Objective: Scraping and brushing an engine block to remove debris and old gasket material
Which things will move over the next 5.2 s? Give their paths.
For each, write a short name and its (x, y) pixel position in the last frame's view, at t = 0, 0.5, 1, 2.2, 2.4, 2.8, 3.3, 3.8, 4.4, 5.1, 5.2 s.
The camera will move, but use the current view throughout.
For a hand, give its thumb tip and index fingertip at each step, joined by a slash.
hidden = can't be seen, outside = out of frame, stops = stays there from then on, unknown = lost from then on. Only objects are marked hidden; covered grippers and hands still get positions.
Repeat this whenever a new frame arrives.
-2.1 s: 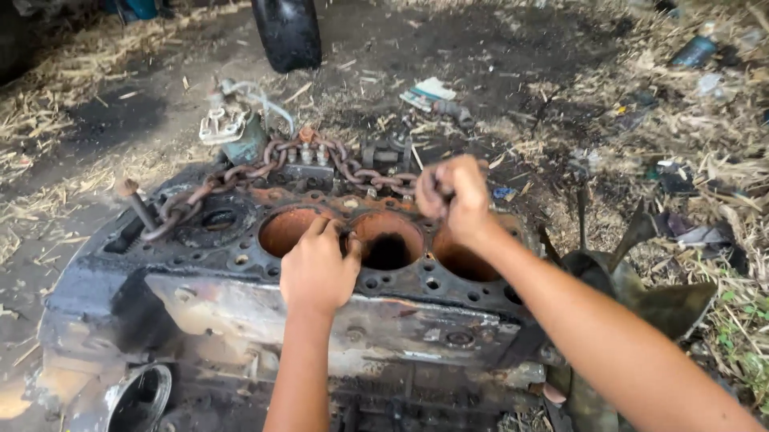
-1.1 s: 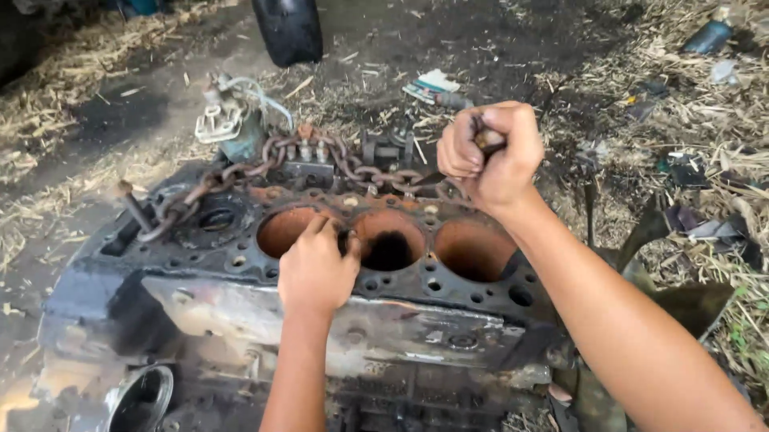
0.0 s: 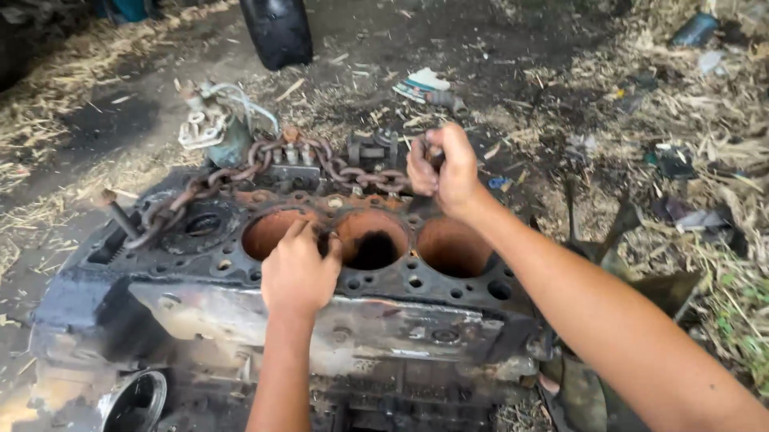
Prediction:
blue-bladed scraper with wooden handle: (430, 158) (430, 152) (438, 144) (432, 164) (473, 130) (468, 124) (439, 128) (421, 156) (421, 135) (410, 157) (407, 142)
right hand: (436, 124)/(435, 165) (434, 121)/(435, 162) (439, 100)/(437, 141) (437, 134)/(438, 171) (490, 93)/(486, 137) (477, 82)/(470, 135) (436, 101)/(439, 144) (437, 111)/(436, 152) (415, 119)/(411, 151) (419, 122)/(421, 162) (416, 115)/(417, 156)

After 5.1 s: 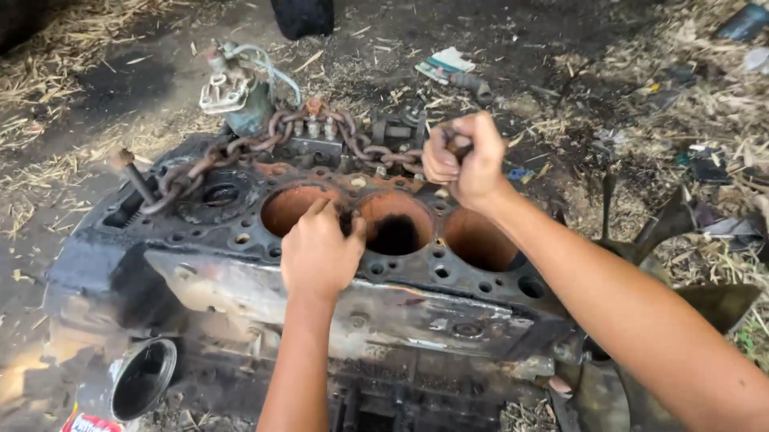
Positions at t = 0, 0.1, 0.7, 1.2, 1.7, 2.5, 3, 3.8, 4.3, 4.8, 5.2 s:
blue-bladed scraper with wooden handle: (452, 146) (451, 131) (484, 114) (491, 126) (465, 150) (449, 151) (466, 154) (466, 153) (472, 153) (476, 148) (490, 140)
left hand: (357, 220)/(348, 226) (355, 219)/(347, 227) (360, 221)/(347, 221) (355, 220)/(341, 225) (358, 218)/(347, 223) (359, 221)/(346, 218) (357, 221)/(343, 223) (350, 236)/(334, 235) stops
right hand: (466, 110)/(462, 153) (464, 102)/(460, 147) (510, 63)/(502, 118) (490, 109)/(495, 142) (470, 121)/(468, 156) (461, 100)/(458, 150) (471, 106)/(463, 133) (485, 85)/(488, 126) (487, 101)/(493, 130) (502, 89)/(504, 119) (511, 95)/(511, 118)

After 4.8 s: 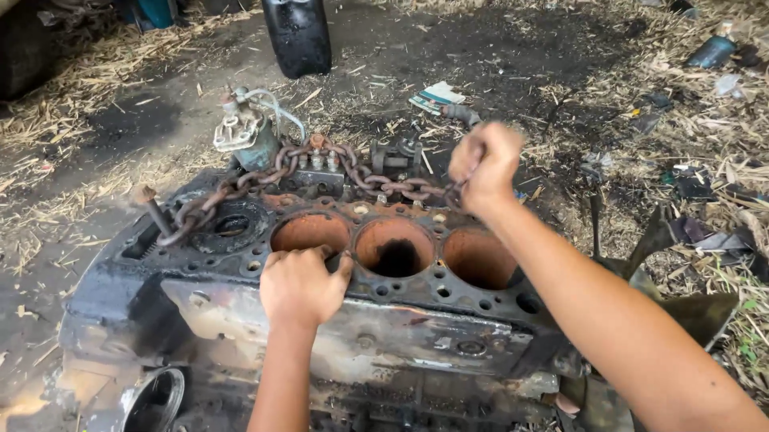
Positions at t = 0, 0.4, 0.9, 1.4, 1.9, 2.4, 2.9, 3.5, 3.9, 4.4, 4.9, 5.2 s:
blue-bladed scraper with wooden handle: (466, 174) (479, 166) (455, 175) (438, 167) (440, 176) (438, 169) (446, 169) (437, 178) (442, 157) (435, 166) (425, 180) (426, 175)
right hand: (487, 121)/(491, 147) (495, 126)/(497, 147) (458, 133)/(463, 160) (443, 140)/(447, 165) (452, 149)/(452, 173) (446, 144)/(452, 166) (457, 142)/(461, 166) (452, 137)/(454, 161) (455, 120)/(458, 144) (447, 118)/(449, 142) (447, 128)/(451, 146) (439, 118)/(454, 135)

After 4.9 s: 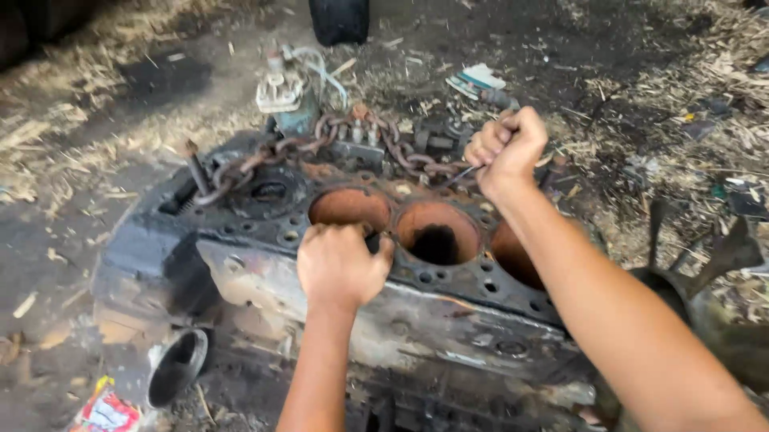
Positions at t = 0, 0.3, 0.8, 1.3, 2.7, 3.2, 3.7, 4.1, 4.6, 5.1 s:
blue-bladed scraper with wooden handle: (478, 164) (482, 160) (464, 163) (466, 146) (467, 159) (466, 166) (473, 158) (471, 165) (468, 157) (474, 160)
right hand: (512, 110)/(513, 131) (507, 98)/(521, 119) (495, 106)/(506, 130) (488, 64)/(470, 89) (513, 92)/(510, 119) (519, 102)/(520, 126) (516, 87)/(517, 113) (514, 100)/(512, 125) (504, 97)/(505, 119) (520, 90)/(519, 112)

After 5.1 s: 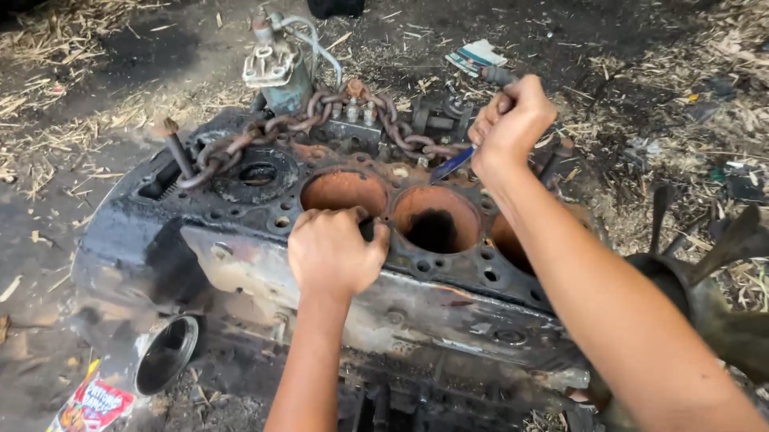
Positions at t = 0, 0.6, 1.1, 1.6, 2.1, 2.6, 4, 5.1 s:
blue-bladed scraper with wooden handle: (473, 150) (472, 141) (470, 148) (476, 151) (474, 150) (488, 134) (621, 322) (623, 309)
left hand: (378, 226)/(357, 231) (374, 228)/(354, 232) (374, 229)/(356, 234) (377, 228)/(356, 232) (378, 227)/(358, 232) (378, 227)/(359, 232) (367, 225)/(352, 232) (383, 256)/(363, 220)
right hand: (522, 75)/(521, 99) (511, 64)/(512, 96) (511, 74)/(516, 105) (526, 80)/(525, 107) (521, 78)/(521, 106) (539, 63)/(540, 93) (700, 305)/(694, 330) (635, 345)/(626, 300)

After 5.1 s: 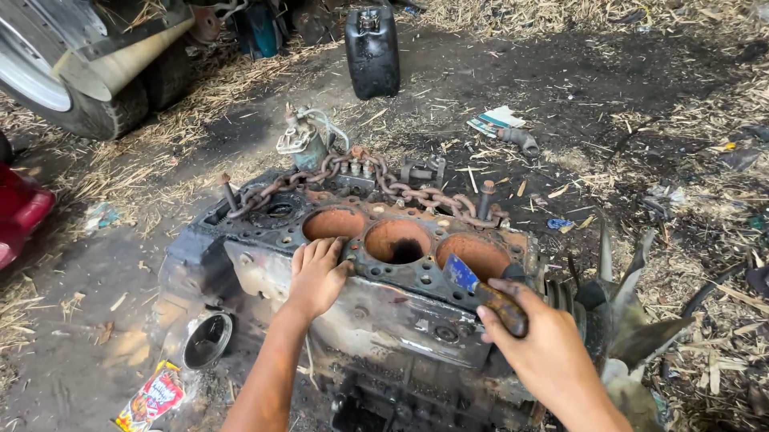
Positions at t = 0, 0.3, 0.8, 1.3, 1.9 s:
blue-bladed scraper with wooden handle: (484, 294) (470, 296) (467, 300) (457, 300) (445, 290)
left hand: (349, 267)/(340, 241) (349, 265)/(339, 242) (350, 266)/(344, 241) (357, 281)/(343, 240) (385, 292)/(358, 247)
right hand: (486, 319)/(493, 290) (475, 321)/(476, 294) (478, 328)/(472, 297) (469, 324)/(469, 298) (460, 323)/(466, 292)

